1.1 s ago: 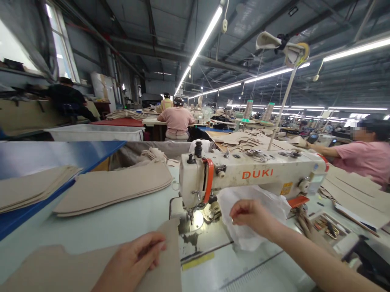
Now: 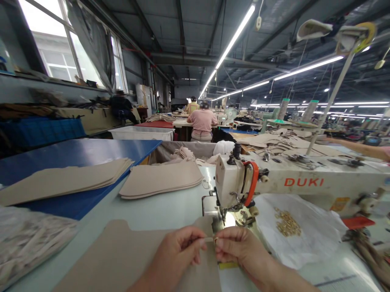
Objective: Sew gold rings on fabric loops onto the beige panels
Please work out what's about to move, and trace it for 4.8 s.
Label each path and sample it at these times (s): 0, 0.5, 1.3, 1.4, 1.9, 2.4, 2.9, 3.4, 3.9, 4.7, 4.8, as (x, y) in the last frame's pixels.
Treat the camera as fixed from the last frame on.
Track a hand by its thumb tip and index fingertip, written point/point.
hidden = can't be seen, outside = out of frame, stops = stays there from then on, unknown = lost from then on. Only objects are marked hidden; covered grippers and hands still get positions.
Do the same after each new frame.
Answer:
beige fabric panel: (139, 261) (139, 261) (139, 261) (139, 261) (139, 261) (139, 261) (139, 261) (139, 261) (154, 273) (160, 280) (160, 279)
small gold ring: (215, 239) (212, 244) (210, 243) (210, 246) (207, 251) (209, 246) (206, 245) (207, 244) (212, 238) hidden hidden
short beige fabric loop: (208, 240) (209, 245) (204, 245) (205, 249) (208, 251) (209, 244) (209, 244) (211, 244) (217, 237) (221, 238) (222, 237)
left hand: (206, 241)/(207, 246) (211, 244)/(205, 246) (214, 243)/(207, 244) (214, 246)/(207, 247) (202, 254)/(202, 254) (209, 250)/(201, 249) (208, 247)/(200, 247) (203, 240)/(203, 235) (200, 253)/(207, 235) (217, 237)/(220, 250) (217, 237)/(220, 250)
right hand: (216, 242)/(214, 243) (215, 240)/(211, 243) (211, 241)/(210, 243) (209, 243)/(209, 245) (206, 261)/(212, 253) (213, 247)/(216, 255) (212, 247)/(213, 244) (214, 249)/(216, 251) (216, 241)/(222, 243) unknown

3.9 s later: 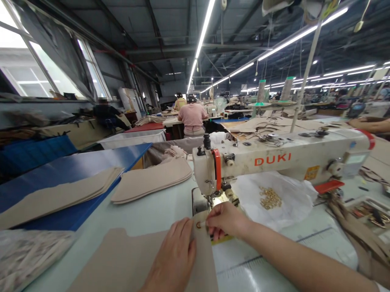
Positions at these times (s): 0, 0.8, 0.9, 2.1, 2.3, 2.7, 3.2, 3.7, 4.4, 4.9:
beige fabric panel: (145, 263) (147, 267) (148, 266) (150, 254) (150, 255) (149, 257) (147, 258) (160, 242) (162, 233) (159, 239)
short beige fabric loop: (203, 223) (206, 223) (207, 222) (207, 227) (207, 226) (206, 224) (206, 223) (212, 208) hidden hidden
left hand: (189, 239)/(195, 223) (202, 223)/(206, 233) (202, 223)/(206, 233) (206, 222)/(208, 229) (206, 222)/(209, 228) (206, 222)/(209, 230) (205, 224)/(210, 228) (210, 210)/(214, 213) (209, 206)/(214, 208) (208, 209)/(215, 208)

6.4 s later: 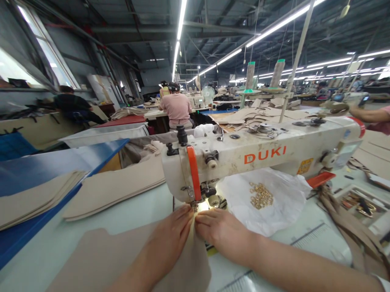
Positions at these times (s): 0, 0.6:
beige fabric panel: (131, 260) (125, 268)

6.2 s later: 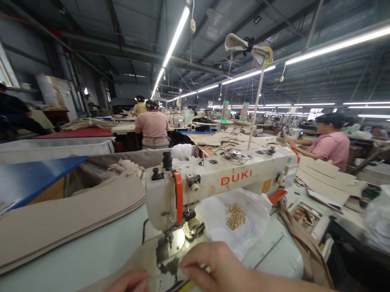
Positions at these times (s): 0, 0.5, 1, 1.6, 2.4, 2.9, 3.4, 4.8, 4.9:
small gold ring: hidden hidden (219, 220) (154, 284) (153, 288) (151, 283) outside (146, 290) (146, 289)
short beige fabric loop: hidden hidden hidden (150, 285) (150, 289) (145, 287) outside (151, 287) (151, 286)
right hand: (184, 272)/(177, 279) (222, 205)/(227, 209) (224, 220)/(216, 221) outside/(157, 287) outside/(156, 291) (147, 287)/(156, 286) outside (159, 291)/(156, 289) (157, 291)/outside

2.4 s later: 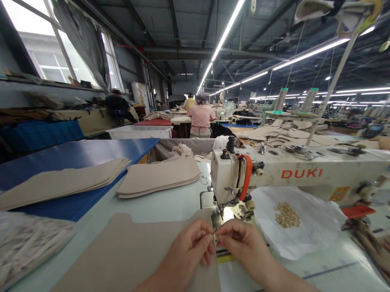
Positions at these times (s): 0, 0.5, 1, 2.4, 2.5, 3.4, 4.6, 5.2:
beige fabric panel: (140, 255) (140, 255) (140, 255) (140, 255) (140, 255) (141, 255) (143, 271) (143, 263)
small gold ring: (215, 237) (215, 232) (209, 246) (210, 236) (210, 235) (207, 232) hidden hidden
short beige fabric loop: (213, 237) (210, 233) (214, 241) (213, 236) (213, 235) (212, 232) (210, 225) (215, 236)
left hand: (216, 235)/(214, 239) (213, 233)/(212, 231) (210, 248)/(209, 246) (210, 238)/(207, 239) (209, 238)/(205, 241) (199, 234)/(205, 223) (205, 234)/(211, 243) (205, 234)/(211, 241)
right hand: (216, 240)/(216, 241) (214, 233)/(216, 237) (211, 249)/(214, 241) (219, 241)/(216, 239) (217, 240)/(215, 244) (219, 236)/(216, 237) (212, 230)/(212, 234) (222, 273)/(219, 269)

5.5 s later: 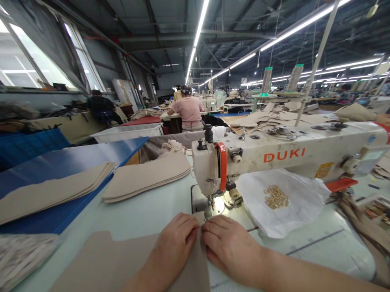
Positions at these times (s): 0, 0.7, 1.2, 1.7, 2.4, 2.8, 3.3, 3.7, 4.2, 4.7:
beige fabric panel: (131, 263) (134, 263) (132, 261) (132, 263) (131, 266) (153, 245) (158, 230) (159, 229) (155, 238) (155, 228)
short beige fabric loop: (200, 227) (200, 228) (201, 230) (201, 228) (202, 224) (213, 210) hidden hidden hidden hidden
left hand: (193, 227)/(200, 233) (195, 227)/(201, 234) (198, 224)/(202, 233) (198, 225)/(204, 233) (199, 227)/(207, 229) (211, 212)/(216, 216) (210, 206)/(216, 208) (210, 207)/(216, 209) (207, 219)/(216, 211) (205, 216)/(215, 211)
right hand: (203, 251)/(203, 247) (202, 251)/(202, 251) (203, 260)/(203, 257) (202, 253)/(200, 249) (204, 249)/(203, 243) (215, 230)/(214, 226) (216, 223)/(213, 218) (215, 223)/(214, 219) (215, 234)/(215, 230) (214, 231)/(216, 229)

